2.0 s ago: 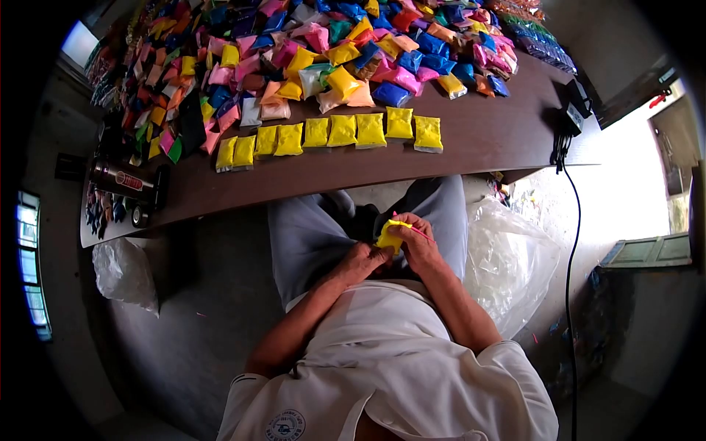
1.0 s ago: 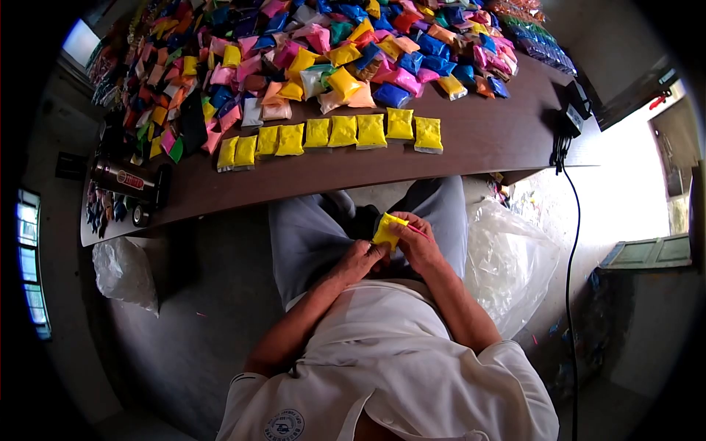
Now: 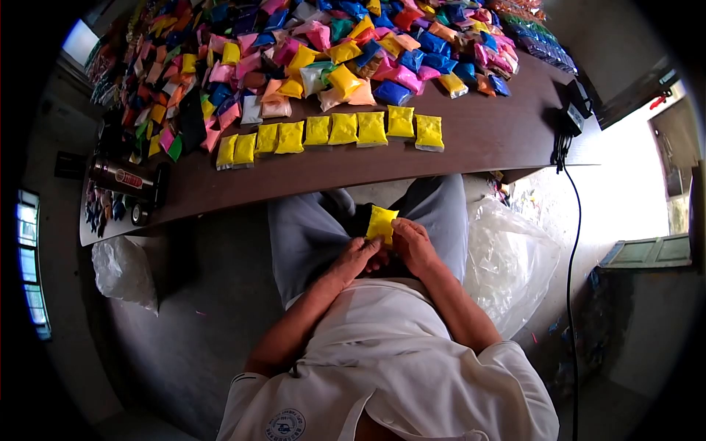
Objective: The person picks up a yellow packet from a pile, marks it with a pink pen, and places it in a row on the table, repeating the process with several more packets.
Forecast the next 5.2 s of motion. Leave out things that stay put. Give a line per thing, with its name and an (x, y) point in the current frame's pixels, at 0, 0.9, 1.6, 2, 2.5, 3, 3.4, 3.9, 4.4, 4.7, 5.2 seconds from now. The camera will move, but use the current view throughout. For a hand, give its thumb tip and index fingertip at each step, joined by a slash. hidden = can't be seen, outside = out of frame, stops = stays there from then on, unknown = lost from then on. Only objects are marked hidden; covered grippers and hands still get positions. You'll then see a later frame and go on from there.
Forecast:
right hand: (395, 220)/(388, 226) (387, 217)/(383, 220) (386, 218)/(385, 214) (381, 219)/(382, 216) (384, 214)/(381, 215) (392, 220)/(386, 222) (386, 227)/(381, 231) (389, 216)/(386, 217) (383, 216)/(383, 216) (381, 217)/(382, 216) (385, 227)/(381, 223)

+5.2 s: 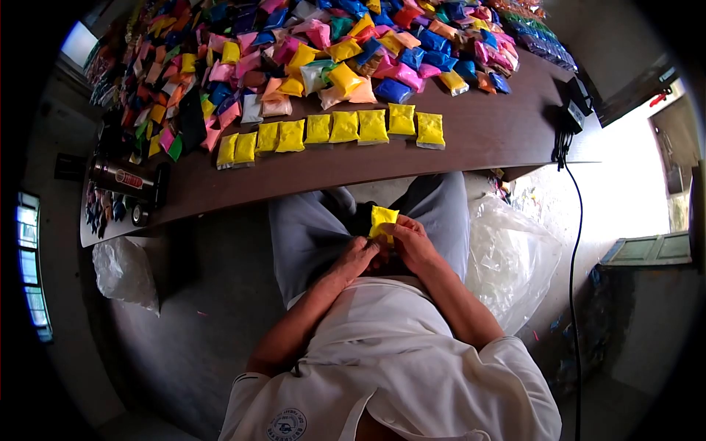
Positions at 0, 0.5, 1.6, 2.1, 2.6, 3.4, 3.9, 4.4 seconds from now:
pink pen: (409, 227) (406, 229) (413, 235) (426, 235) (423, 235) (421, 236) (483, 195) (465, 143)
yellow packet: (383, 222) (385, 222) (388, 224) (397, 223) (398, 227) (393, 223) (465, 161) (456, 124)
left hand: (383, 237)/(385, 255) (383, 242)/(387, 257) (386, 248)/(378, 247) (397, 250)/(390, 249) (393, 243)/(391, 255) (387, 239)/(390, 254) (390, 238)/(388, 256) (381, 228)/(382, 245)
right hand: (387, 225)/(383, 221) (385, 228)/(381, 230) (386, 226)/(403, 224) (406, 220)/(399, 220) (403, 226)/(396, 228) (400, 230)/(392, 227) (465, 171)/(478, 171) (452, 133)/(468, 124)

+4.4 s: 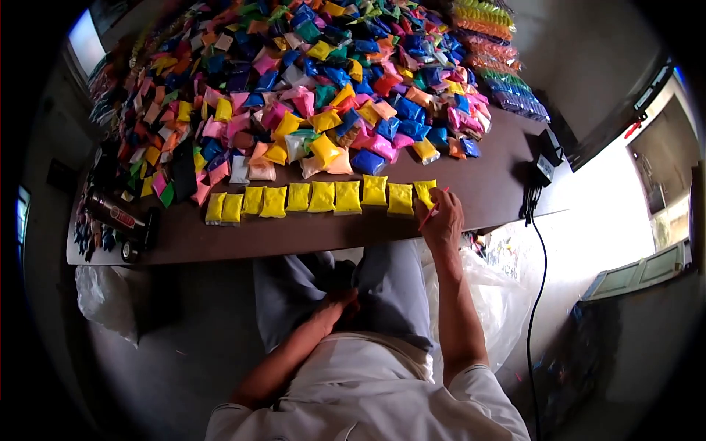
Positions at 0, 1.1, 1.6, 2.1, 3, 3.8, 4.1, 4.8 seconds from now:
pink pen: (431, 212) (441, 208) (441, 208) (443, 210) (354, 128) (337, 131) (364, 122) (358, 140)
golden yellow packet: (324, 150) (324, 150) (324, 150) (324, 150) (338, 136) (330, 121) (346, 120) (348, 123)
blue packet: hidden hidden hidden (385, 125) (385, 125) (385, 125) (381, 93) (389, 92)
left hand: (354, 289)/(355, 304) (334, 280)/(338, 288) (337, 280)/(342, 292) (342, 276)/(345, 286) (338, 260)/(345, 273) (344, 261)/(347, 273) stops
right hand: (420, 204)/(435, 194) (443, 191)/(449, 186) (442, 192)/(445, 186) (442, 190)/(446, 185) (341, 142)/(339, 110) (329, 136)/(322, 123) (358, 120)/(354, 112) (358, 129)/(355, 124)

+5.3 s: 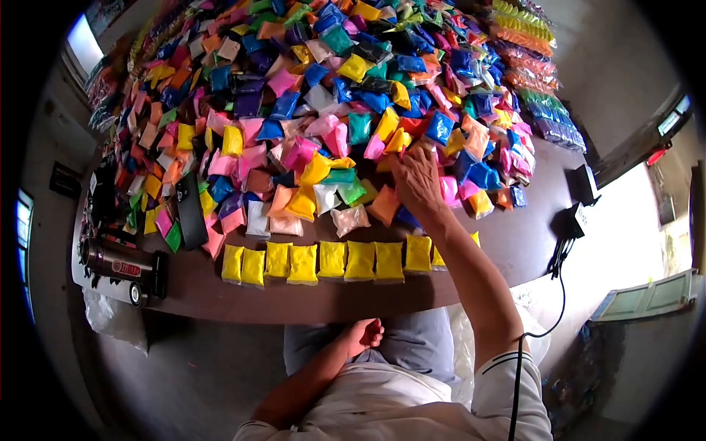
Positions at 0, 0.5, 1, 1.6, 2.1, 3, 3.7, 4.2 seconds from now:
pink pen: (420, 181) (439, 168) (459, 154) (440, 322) (428, 341) (463, 338) (458, 343) (457, 340)
yellow packet: hidden hidden (417, 133) (412, 297) (405, 310) (440, 328) stops
golden yellow packet: (385, 164) (386, 163) (412, 182) stops
left hand: (375, 315)/(377, 326) (375, 315)/(377, 325) (376, 316)/(377, 326) (374, 318)/(390, 338) (391, 318)/(403, 330) (430, 336)/(430, 341) (429, 344)/(425, 354) (424, 336)/(420, 351)
right hand: (397, 171)/(395, 163) (402, 173)/(394, 163) (435, 147)/(428, 141) (426, 319)/(426, 309) (410, 343)/(413, 328) (448, 326)/(440, 327) (445, 331)/(436, 337) (443, 331)/(435, 339)

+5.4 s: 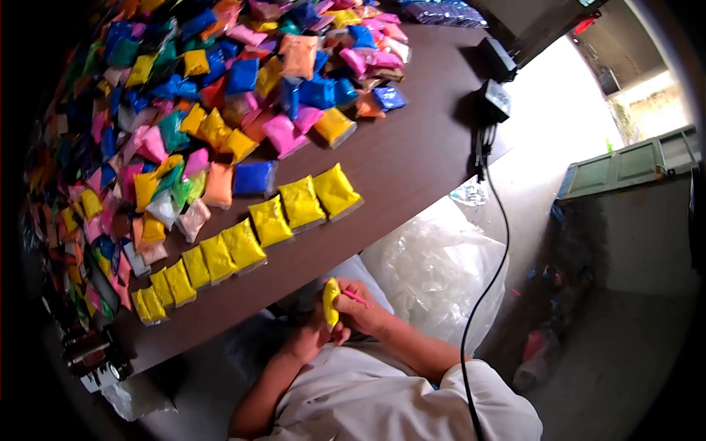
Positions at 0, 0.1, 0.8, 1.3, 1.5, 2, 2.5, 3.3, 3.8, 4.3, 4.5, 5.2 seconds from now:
pink pen: (353, 297) (353, 297) (357, 305) (361, 299) (363, 299) (367, 299) (363, 298) (378, 292) (382, 292) (380, 292) (379, 288) (383, 286)
yellow packet: (331, 302) (333, 301) (329, 298) (335, 296) (335, 293) (334, 294) (341, 295) (345, 285) (351, 284) stops
left hand: (316, 305)/(338, 312) (325, 307)/(347, 312) (318, 307)/(339, 314) (329, 306)/(340, 312) (326, 303)/(338, 310) (331, 305)/(341, 310) (336, 307)/(343, 311) (339, 294)/(350, 309) (349, 298)/(354, 313) (351, 295)/(352, 311) (354, 299)/(354, 311) (352, 291)/(353, 307)
right hand: (340, 298)/(328, 303) (330, 299)/(329, 297) (332, 297)/(332, 298) (334, 291)/(334, 298) (336, 287)/(334, 294) (339, 285)/(334, 292) (334, 294)/(333, 295) (351, 286)/(348, 287) (355, 284)/(351, 287) (354, 286)/(352, 286) (355, 285)/(353, 284) (362, 275)/(359, 274)

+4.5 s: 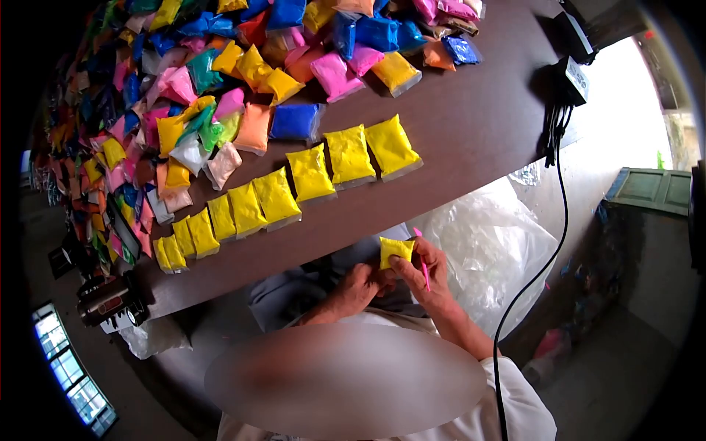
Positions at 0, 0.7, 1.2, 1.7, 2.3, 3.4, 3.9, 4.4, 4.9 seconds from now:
pink pen: (424, 266) (428, 262) (433, 261) (433, 277) (463, 151) (465, 114) (451, 25) outside hidden
yellow packet: (395, 252) (396, 248) (401, 251) (407, 250) (432, 128) (417, 133) stops
left hand: (392, 270)/(389, 282) (392, 261)/(390, 278) (396, 267)/(390, 283) (399, 272)/(390, 285) (380, 250)/(382, 274) (373, 243)/(375, 267) (369, 244)/(371, 264) (360, 239)/(365, 258) (350, 232)/(360, 252)
right hand: (397, 258)/(395, 255) (407, 247)/(403, 244) (413, 245)/(406, 245) (407, 264)/(405, 259) (442, 141)/(452, 120) (430, 103)/(445, 86) (447, 1)/outside outside outside

